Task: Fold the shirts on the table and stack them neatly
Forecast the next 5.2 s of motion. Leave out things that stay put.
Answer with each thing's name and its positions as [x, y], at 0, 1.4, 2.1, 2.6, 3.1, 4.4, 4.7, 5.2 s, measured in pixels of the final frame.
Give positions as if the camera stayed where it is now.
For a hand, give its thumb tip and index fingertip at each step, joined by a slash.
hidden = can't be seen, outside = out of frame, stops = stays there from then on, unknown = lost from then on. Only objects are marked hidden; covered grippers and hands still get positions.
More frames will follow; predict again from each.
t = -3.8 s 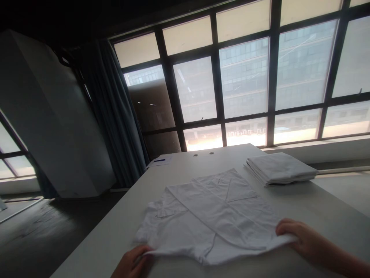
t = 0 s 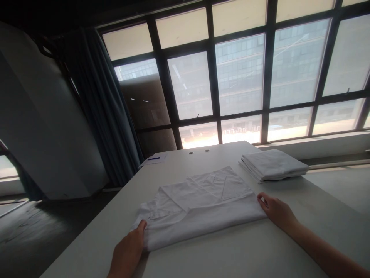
white shirt: [201, 208] [203, 210] [203, 210] [203, 210] [213, 240] stops
left hand: [139, 230]/[145, 228] [170, 241]/[164, 222] [224, 239]/[227, 218] [191, 240]/[191, 217] [183, 256]/[190, 239] [152, 229]/[155, 228] [159, 241]/[171, 227] [192, 238]/[199, 236]
right hand: [260, 200]/[260, 201] [246, 222]/[239, 204] [238, 225]/[230, 206] [246, 224]/[241, 204] [262, 239]/[254, 226] [261, 205]/[260, 206] [267, 224]/[263, 224] [272, 223]/[267, 223]

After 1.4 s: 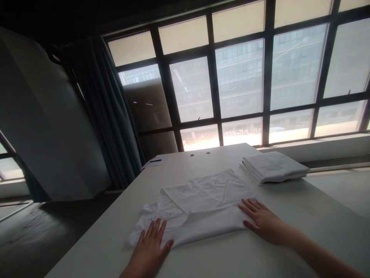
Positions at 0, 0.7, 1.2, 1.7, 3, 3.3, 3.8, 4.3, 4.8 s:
white shirt: [202, 209] [202, 209] [202, 209] [213, 240] [211, 241] [212, 243] [214, 242] [213, 243] [212, 244]
left hand: [171, 241]/[165, 222] [224, 239]/[227, 219] [192, 240]/[192, 218] [184, 255]/[191, 239] [154, 229]/[156, 228] [161, 240]/[172, 228] [193, 238]/[200, 237] [191, 244]/[199, 240] [197, 238]/[203, 220]
right hand: [246, 224]/[239, 206] [237, 226]/[230, 208] [246, 225]/[241, 206] [261, 240]/[253, 227] [260, 206]/[260, 208] [266, 225]/[263, 226] [272, 224]/[267, 224] [276, 231]/[272, 233] [258, 224]/[255, 222]

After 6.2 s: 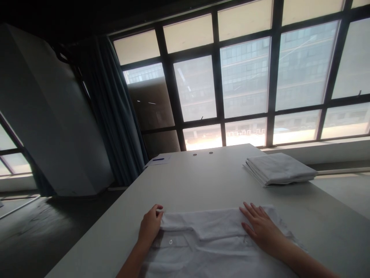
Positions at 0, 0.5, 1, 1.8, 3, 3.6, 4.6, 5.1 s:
left hand: [161, 212]/[162, 210] [160, 210]/[160, 212] [159, 214]/[164, 213] [212, 240]/[214, 221] [218, 254]/[220, 242] [208, 240]/[210, 239] [228, 274]/[227, 236] [219, 254]/[211, 224]

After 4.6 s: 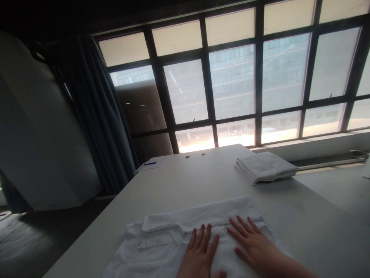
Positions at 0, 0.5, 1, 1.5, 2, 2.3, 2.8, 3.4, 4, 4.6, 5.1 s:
white shirt: [205, 243] [205, 243] [205, 243] [209, 246] [214, 249] [214, 248] [219, 245] [232, 242] [232, 244] [233, 245] [233, 241]
left hand: [220, 276]/[218, 237] [210, 256]/[203, 226] [176, 237]/[167, 220] unknown
right hand: [238, 251]/[227, 228] [251, 228]/[239, 212] [241, 246]/[230, 226] [244, 244]/[234, 230] [207, 264]/[201, 230] [183, 270]/[180, 230] [199, 201]/[195, 205] [210, 204]/[209, 202] [202, 206]/[202, 209] [208, 211]/[209, 212] [187, 248]/[194, 244]

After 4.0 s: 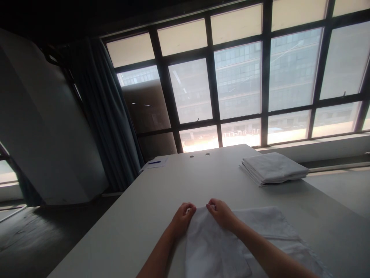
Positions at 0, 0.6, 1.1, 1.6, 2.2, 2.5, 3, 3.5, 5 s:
white shirt: [239, 246] [240, 247] [240, 243] [239, 242] [238, 230] [240, 231] [239, 231] [239, 231] [238, 234]
left hand: [195, 207]/[195, 213] [196, 210]/[196, 213] [189, 206]/[189, 208] [195, 270]/[192, 260] [182, 253]/[190, 239] [180, 258]/[192, 247] [179, 273]/[188, 263] [195, 262]/[201, 253] [233, 253]/[225, 219]
right hand: [208, 206]/[208, 209] [214, 211]/[215, 212] [194, 248]/[201, 244] [196, 269]/[196, 258] [206, 251]/[203, 247] [212, 248]/[208, 245] [231, 258]/[222, 258] [225, 259]/[224, 252] [273, 214]/[275, 214]

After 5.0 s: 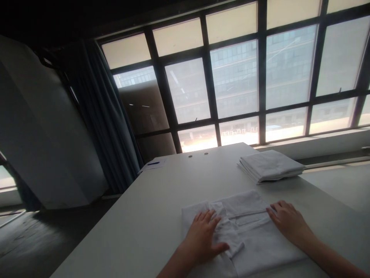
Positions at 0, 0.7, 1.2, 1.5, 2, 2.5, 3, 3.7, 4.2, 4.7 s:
white shirt: [236, 232] [240, 241] [241, 241] [244, 237] [230, 239] [210, 241] [216, 241] [217, 244] stops
left hand: [230, 251]/[223, 218] outside/[246, 241] [253, 267]/[235, 218] [259, 271]/[237, 216] [257, 251]/[247, 213] [206, 195]/[208, 203] [197, 216]/[198, 209] [196, 212]/[195, 211] stops
right hand: [270, 211]/[273, 211] [269, 211]/[268, 207] [271, 210]/[263, 202] [263, 197]/[257, 190] [224, 199]/[219, 186] [211, 225]/[199, 206] [218, 203]/[215, 198] [223, 206]/[227, 211] [210, 233]/[206, 217] [193, 277]/[185, 265]

